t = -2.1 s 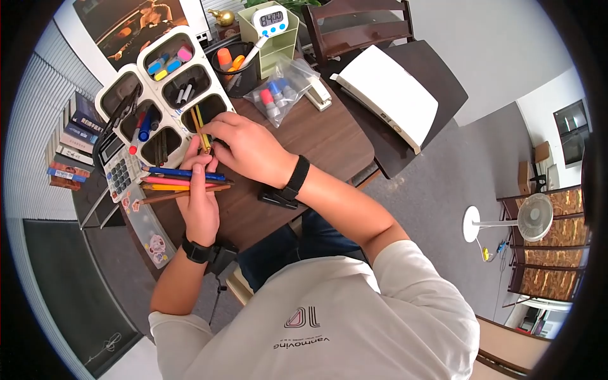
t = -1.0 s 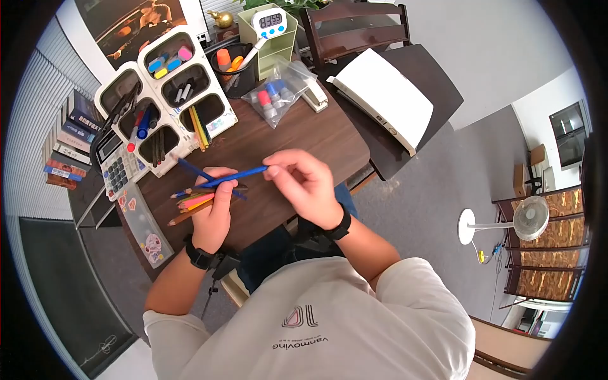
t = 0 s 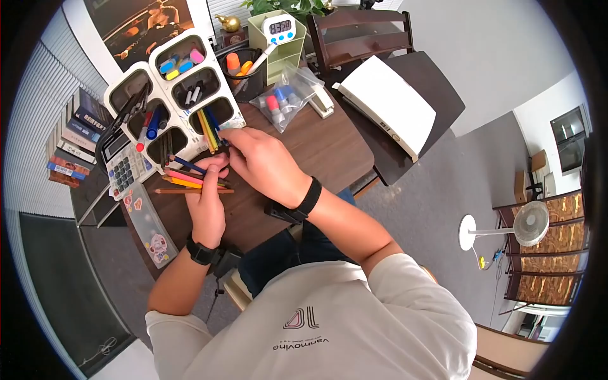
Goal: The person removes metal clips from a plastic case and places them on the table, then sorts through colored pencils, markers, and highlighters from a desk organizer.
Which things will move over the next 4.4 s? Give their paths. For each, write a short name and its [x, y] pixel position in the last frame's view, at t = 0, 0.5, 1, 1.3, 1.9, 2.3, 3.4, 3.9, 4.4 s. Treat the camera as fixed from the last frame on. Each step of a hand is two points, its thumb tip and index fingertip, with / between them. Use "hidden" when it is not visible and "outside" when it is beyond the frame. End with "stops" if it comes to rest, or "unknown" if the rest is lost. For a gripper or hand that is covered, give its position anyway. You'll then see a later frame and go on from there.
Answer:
bunch of colored pencils: [192, 180] [194, 181] [203, 196] [203, 191] [198, 184] [195, 183] [212, 177] [191, 162] [196, 170]
dark blue pencil: [193, 167] [196, 169] [216, 182] [258, 140] [218, 125] stops
pink pencil: [185, 177] [185, 178] [195, 199] [196, 187] [192, 179] [185, 178] [215, 174] [199, 143] [201, 159]
orange-yellow pencil: [184, 182] [185, 185] [196, 204] [196, 193] [194, 186] [187, 185] [210, 178] [186, 161] [193, 171]
brown pencil: [193, 191] [195, 193] [201, 208] [203, 197] [199, 193] [195, 193] hidden [187, 168] [190, 176]
left hand: [211, 164]/[220, 158] [211, 168]/[221, 163] [223, 177]/[239, 164] [222, 170]/[241, 157] [218, 165]/[233, 153] [209, 163]/[226, 167] [238, 172]/[238, 172] [204, 161]/[214, 160] [200, 167]/[213, 157]
right hand: [235, 152]/[229, 138] [243, 156]/[231, 133] [258, 183]/[253, 171] [291, 155]/[286, 137] [239, 140]/[229, 125] [240, 147]/[226, 128] [259, 142]/[257, 129] [237, 143]/[227, 126] [234, 190]/[235, 176]

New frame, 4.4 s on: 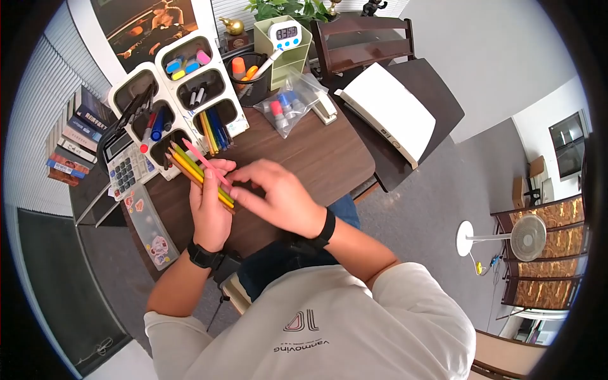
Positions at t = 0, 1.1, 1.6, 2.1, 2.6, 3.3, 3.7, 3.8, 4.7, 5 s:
bunch of colored pencils: [199, 173] [209, 176] [206, 174] [217, 181] [211, 183] [199, 182] [200, 185] [203, 186] hidden hidden
pink pencil: [205, 162] [243, 129] [225, 121] stops
lime green pencil: [193, 164] [210, 166] [208, 165] [216, 174] [251, 150] [226, 118] [229, 122] stops
orange-yellow pencil: [197, 174] [211, 177] [208, 175] [219, 185] [213, 182] [204, 182] [208, 185] [211, 186] [227, 120] [227, 120]
brown pencil: [194, 179] [204, 174] [203, 174] [213, 188] [210, 188] [200, 184] [203, 188] [205, 190] [216, 183] [218, 179]
left hand: [204, 171]/[217, 161] [223, 171]/[238, 157] [220, 170]/[237, 161] [231, 182]/[249, 170] [230, 182]/[246, 167] [206, 169]/[233, 168] [209, 174]/[236, 171] [214, 175]/[239, 172] [231, 186]/[239, 171] [225, 176]/[233, 165]
right hand: [239, 194]/[240, 180] [267, 155]/[264, 139] [245, 151]/[229, 130] [253, 211]/[250, 198] [297, 170]/[292, 158] [243, 148]/[236, 130] [253, 202]/[253, 193] [256, 203]/[256, 194] [248, 151]/[239, 128] [260, 195]/[255, 180]

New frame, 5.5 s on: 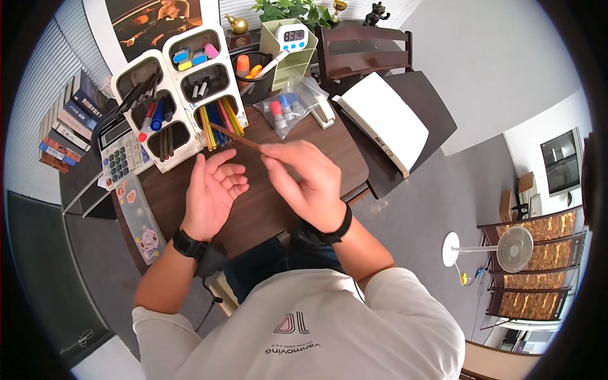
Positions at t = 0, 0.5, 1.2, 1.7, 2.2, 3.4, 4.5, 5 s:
bunch of colored pencils: hidden hidden [215, 124] [217, 122] [223, 134] [271, 169] [207, 165] [261, 212]
pink pencil: [227, 119] [227, 119] [227, 119] [224, 123] hidden hidden [209, 157] [265, 212]
brown pencil: [237, 139] [203, 135] [202, 129] [209, 127] hidden hidden hidden hidden
left hand: [197, 156]/[234, 154] [195, 154]/[219, 143] [194, 153]/[209, 140] [190, 156]/[204, 132] [186, 155]/[203, 144] [272, 179]/[260, 166] [240, 173]/[232, 185] [279, 203]/[269, 192]
right hand: [275, 162]/[270, 147] [212, 153]/[206, 137] [239, 121]/[243, 115] [216, 153]/[215, 120] [233, 157]/[228, 136] [264, 197]/[271, 154] [259, 199]/[257, 169] [265, 207]/[259, 166]

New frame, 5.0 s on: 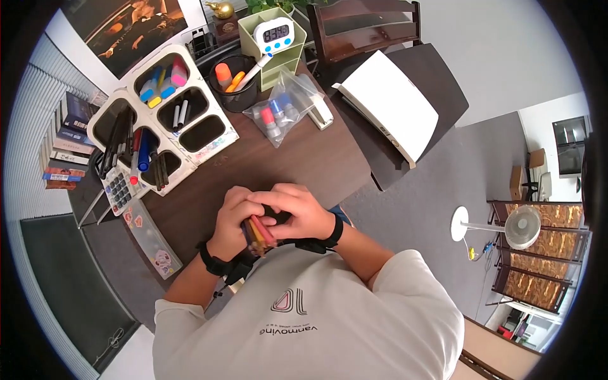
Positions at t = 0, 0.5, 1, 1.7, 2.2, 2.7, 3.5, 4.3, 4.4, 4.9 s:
bunch of colored pencils: [258, 235] [230, 203] [213, 202] [201, 201] [184, 201] stops
pink pencil: [263, 230] [240, 213] [218, 196] [204, 194] [185, 193] stops
brown pencil: hidden hidden [218, 191] [237, 175] [195, 153] [203, 145] stops
light yellow pencil: hidden hidden hidden [200, 198] [187, 198] stops
left hand: [276, 222]/[264, 214] [255, 204]/[256, 197] [247, 198]/[256, 187] [220, 191]/[227, 177] [195, 186]/[203, 173] [196, 184]/[206, 170] stops
right hand: [262, 227]/[250, 194] [256, 233]/[240, 196] [257, 214]/[257, 198] [277, 198]/[274, 190] [208, 180]/[199, 167] [220, 154]/[214, 138] [215, 164]/[209, 148] [211, 160]/[213, 146] [209, 163]/[210, 147] [213, 163]/[210, 146]

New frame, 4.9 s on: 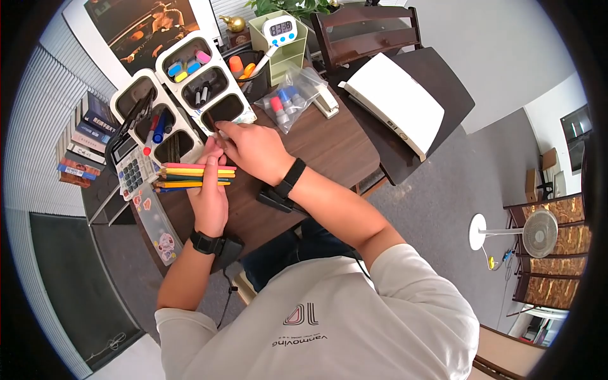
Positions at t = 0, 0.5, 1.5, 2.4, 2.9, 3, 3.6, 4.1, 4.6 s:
bunch of colored pencils: [192, 177] [191, 177] [200, 190] [213, 176] [199, 176] [198, 180] [208, 187] [201, 172] [195, 173]
pink pencil: [194, 167] [193, 167] [209, 162] [224, 125] [216, 128] stops
light yellow pencil: [193, 171] [192, 172] [214, 176] [202, 166] [195, 160] [196, 165] [234, 179] [226, 124] [219, 126]
tan pencil: hidden hidden hidden hidden hidden hidden [228, 185] [200, 152] [191, 155]
teal pencil: hidden hidden hidden hidden [197, 174] [195, 177] [207, 185] hidden hidden
right hand: [224, 142]/[223, 127] [224, 146]/[218, 125] [245, 203]/[248, 193] [238, 142]/[232, 128] [246, 160]/[242, 150] [245, 194]/[247, 183] [266, 194]/[259, 176] [239, 142]/[230, 127] [242, 146]/[233, 130]

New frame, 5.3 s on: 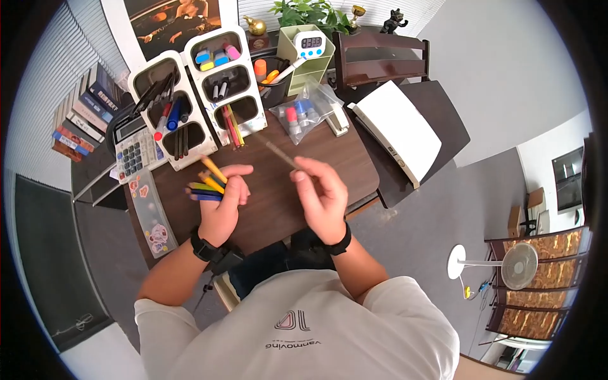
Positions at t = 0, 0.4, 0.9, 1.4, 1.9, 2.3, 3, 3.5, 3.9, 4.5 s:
bunch of colored pencils: [211, 185] [229, 169] [215, 169] [216, 169] [214, 175] [214, 182] [216, 164] [221, 176] [217, 169] [216, 156]
lime green pencil: hidden hidden hidden hidden hidden hidden hidden [211, 170] [218, 166] [206, 151]
dark olive pencil: [275, 150] [236, 126] [238, 128] [241, 126] [239, 127] hidden hidden hidden hidden hidden
tan pencil: [215, 169] [230, 151] [215, 153] [213, 152] [219, 166] [270, 152] [241, 123] stops
teal pencil: hidden hidden hidden hidden hidden hidden hidden [234, 171] [274, 140] [236, 126]
left hand: [232, 177]/[246, 165] [250, 174]/[246, 171] [231, 163]/[241, 163] [232, 162]/[244, 161] [230, 170]/[245, 169] [240, 174]/[250, 171] [230, 164]/[237, 170] [233, 171]/[252, 161] [237, 170]/[249, 168] [215, 163]/[235, 170]
right hand: [296, 175]/[297, 161] [261, 146]/[258, 130] [253, 147]/[244, 130] [256, 152]/[247, 127] [250, 195]/[254, 186] [300, 176]/[299, 161] [251, 150]/[245, 128] [258, 201]/[260, 192] [308, 161]/[310, 149] [256, 150]/[253, 130]

